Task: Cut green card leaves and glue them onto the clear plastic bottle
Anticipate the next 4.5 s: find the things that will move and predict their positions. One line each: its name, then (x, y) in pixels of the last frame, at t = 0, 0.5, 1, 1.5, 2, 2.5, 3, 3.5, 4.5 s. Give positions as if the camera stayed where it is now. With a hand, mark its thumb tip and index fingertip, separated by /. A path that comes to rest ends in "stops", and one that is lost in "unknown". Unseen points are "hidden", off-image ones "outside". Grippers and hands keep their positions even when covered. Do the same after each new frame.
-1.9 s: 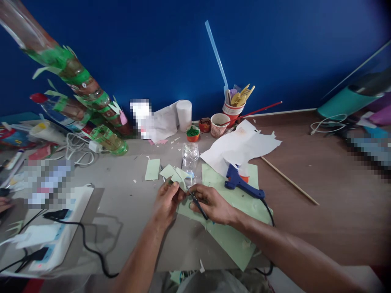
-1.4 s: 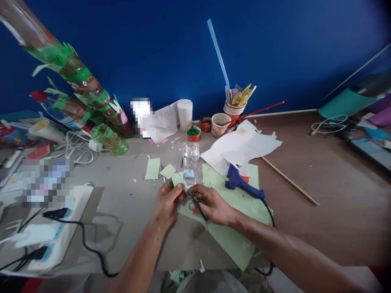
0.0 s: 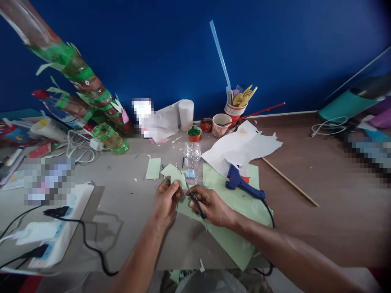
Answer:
green card leaf cutout: (177, 179) (170, 179) (169, 177) (168, 177) (172, 178) stops
left hand: (179, 181)/(175, 184) (169, 176)/(165, 179) (169, 176)/(165, 179) (169, 175)/(164, 179) (176, 177)/(171, 181) (175, 177)/(171, 180) (169, 176)/(167, 177) stops

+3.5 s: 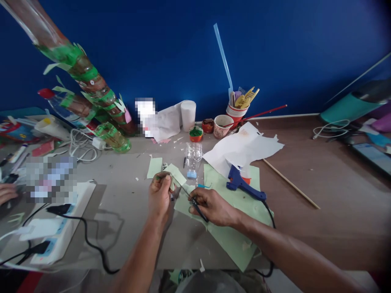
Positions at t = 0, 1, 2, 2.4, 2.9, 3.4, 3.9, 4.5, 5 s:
green card leaf cutout: (175, 178) (175, 179) (179, 179) (180, 179) stops
left hand: (171, 175)/(169, 176) (171, 175)/(167, 176) (173, 177)/(171, 176) (174, 177)/(171, 177) (179, 179)/(175, 177) (179, 179)/(175, 178) (181, 180)/(176, 178) (185, 183)/(182, 184) (183, 182)/(184, 187)

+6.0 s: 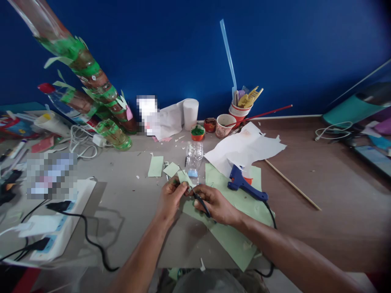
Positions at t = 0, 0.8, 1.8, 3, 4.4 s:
black-handled scissors: (197, 197) (197, 197) (207, 183) (212, 176) (208, 179)
green card leaf cutout: (184, 178) (185, 178) (191, 184) (188, 181) (194, 188)
right hand: (191, 203)/(193, 199) (190, 203)/(193, 198) (197, 190)/(201, 175) (202, 185)/(206, 173) (202, 185)/(205, 174)

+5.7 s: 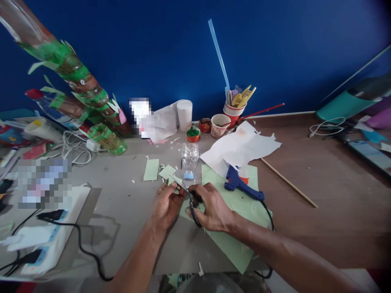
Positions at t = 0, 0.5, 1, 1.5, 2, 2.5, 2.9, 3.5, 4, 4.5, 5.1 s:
black-handled scissors: (190, 198) (190, 198) (189, 197) (189, 198) (189, 199) (189, 199) (189, 199) (189, 199) (190, 198) (194, 194) (192, 189)
green card leaf cutout: (176, 181) (176, 182) (174, 183) (173, 181) (170, 180) (169, 179) (170, 179) (169, 178) (170, 178) (168, 177) (166, 178)
left hand: (178, 182)/(177, 182) (181, 183)/(180, 184) (180, 184)/(179, 184) (178, 182)/(177, 183) (176, 181)/(175, 181) (176, 181)/(175, 180) (175, 181)/(175, 180) (175, 180)/(174, 180) (175, 181)/(174, 182) (172, 179)/(172, 181) (161, 177)/(165, 178)
right hand: (192, 208)/(188, 194) (192, 206)/(188, 194) (192, 206)/(188, 194) (192, 208)/(188, 196) (190, 209)/(188, 200) (190, 209)/(188, 200) (190, 208)/(188, 200) (189, 207)/(188, 199) (189, 205)/(188, 198) (192, 202)/(193, 197) (196, 197)/(194, 186)

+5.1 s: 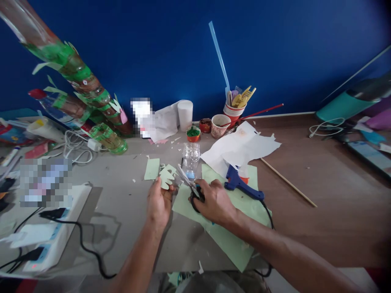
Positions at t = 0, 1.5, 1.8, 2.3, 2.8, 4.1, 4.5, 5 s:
green card leaf cutout: (167, 177) (167, 180) (168, 181) (169, 177) (170, 175) (157, 173) (155, 172) (143, 175)
left hand: (162, 176)/(166, 177) (171, 178)/(165, 180) (169, 179)/(164, 182) (170, 179)/(168, 178) (174, 179)/(170, 180) (163, 177)/(162, 183) (159, 176)/(158, 181) (148, 176)/(146, 181)

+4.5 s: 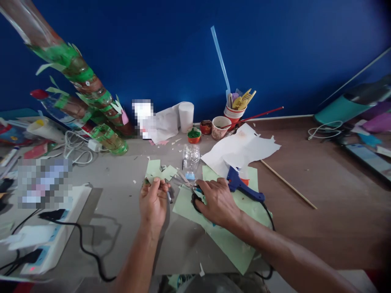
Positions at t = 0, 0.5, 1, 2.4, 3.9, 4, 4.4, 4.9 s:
green card leaf cutout: (156, 173) (144, 176) (146, 174) (176, 175) (219, 163) (217, 162) (204, 169) (200, 173)
clear plastic bottle top with blue cap: (191, 159) (191, 159) (191, 159) (191, 159) (192, 155) (190, 155) (169, 153) (167, 155)
left hand: (161, 177)/(159, 182) (149, 177)/(147, 182) (152, 177)/(149, 182) (183, 180)/(178, 179) (196, 172)/(190, 163) (196, 175)/(193, 170) (179, 169)/(180, 164) (178, 172)/(178, 165)
right hand: (199, 198)/(197, 185) (195, 201)/(198, 193) (191, 204)/(193, 197) (201, 184)/(197, 179) (227, 164)/(225, 170) (226, 164)/(225, 171) (211, 173)/(211, 176) (204, 181)/(202, 170)

